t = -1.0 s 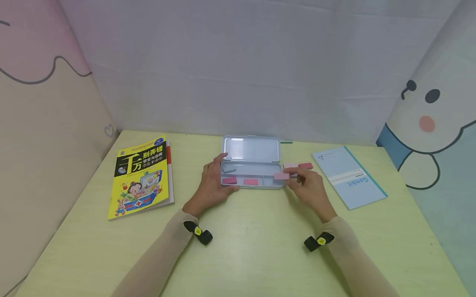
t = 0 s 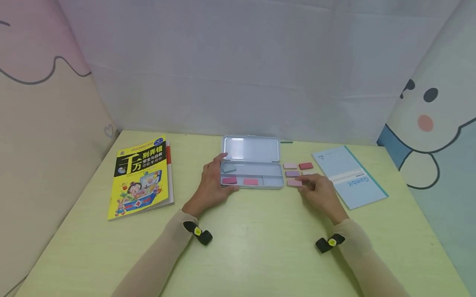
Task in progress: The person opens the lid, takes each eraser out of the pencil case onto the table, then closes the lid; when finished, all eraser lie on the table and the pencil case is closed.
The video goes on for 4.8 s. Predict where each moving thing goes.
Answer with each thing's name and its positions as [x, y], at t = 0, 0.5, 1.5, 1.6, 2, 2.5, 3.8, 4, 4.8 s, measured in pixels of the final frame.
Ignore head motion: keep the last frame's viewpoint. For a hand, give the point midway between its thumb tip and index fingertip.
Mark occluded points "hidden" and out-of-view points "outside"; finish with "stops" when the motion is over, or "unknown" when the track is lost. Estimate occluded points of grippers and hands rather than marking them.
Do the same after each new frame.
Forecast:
light blue eraser: [229, 168] [229, 168] [229, 168] [229, 168] [229, 168] [229, 168] [229, 168] [230, 168] [244, 164]
right hand: [298, 184] [298, 183] [281, 164] [278, 163] [261, 164] [240, 166] [232, 167] [234, 167] [249, 164]

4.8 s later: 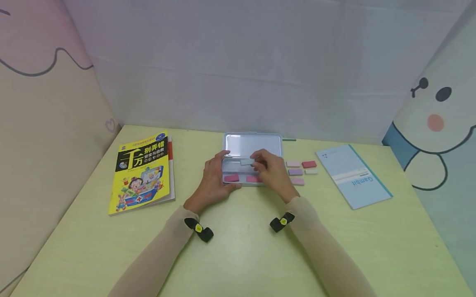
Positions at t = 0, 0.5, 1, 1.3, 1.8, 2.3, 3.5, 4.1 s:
light blue eraser: [247, 162] [268, 167] [286, 166] [296, 167] [309, 172] [314, 179] stops
right hand: [251, 162] [272, 166] [290, 167] [301, 168] [316, 171] [319, 178] [318, 172] [293, 170]

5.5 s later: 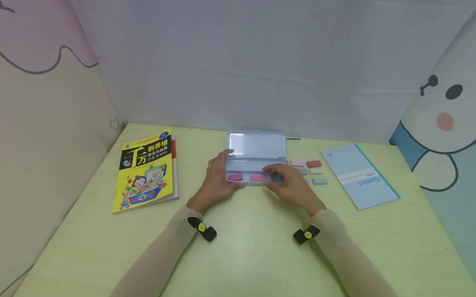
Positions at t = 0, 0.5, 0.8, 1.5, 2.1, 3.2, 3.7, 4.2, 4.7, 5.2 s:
pink eraser: [257, 177] [257, 177] [257, 178] [257, 178] [258, 178] [283, 183] [296, 187] [301, 193] stops
right hand: [264, 177] [262, 179] [261, 178] [257, 178] [257, 178] [286, 181] [298, 184] [304, 190] [303, 190] [295, 181]

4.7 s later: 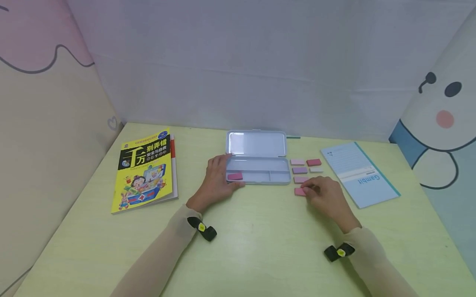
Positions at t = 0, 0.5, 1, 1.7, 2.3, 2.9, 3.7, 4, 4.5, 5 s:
magenta eraser: [234, 176] [234, 176] [234, 176] [234, 176] [234, 176] [233, 177] [234, 177] [238, 175] [255, 174] [279, 175]
right hand: [303, 189] [296, 180] [271, 173] [242, 176] [237, 176] [237, 177] [237, 177] [240, 173] [258, 172] [283, 173]

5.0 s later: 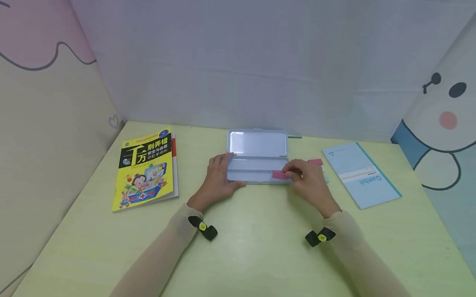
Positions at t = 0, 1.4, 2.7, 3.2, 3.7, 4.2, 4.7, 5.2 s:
magenta eraser: [280, 175] [324, 195] stops
pale blue pencil case with hinged lid: [258, 157] [258, 157] [258, 157] [258, 157] [258, 157] [259, 156] [259, 161] [259, 167]
right hand: [284, 173] [328, 192] [311, 163] [297, 145] [290, 138] [292, 135] [289, 135] [283, 152]

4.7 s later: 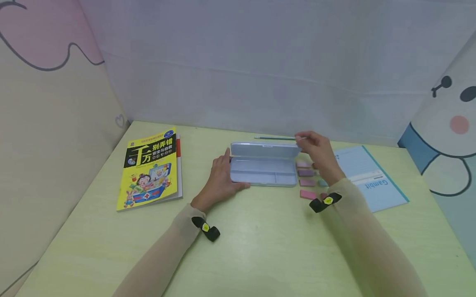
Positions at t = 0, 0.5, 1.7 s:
right hand: [294, 137] [287, 154] [284, 165]

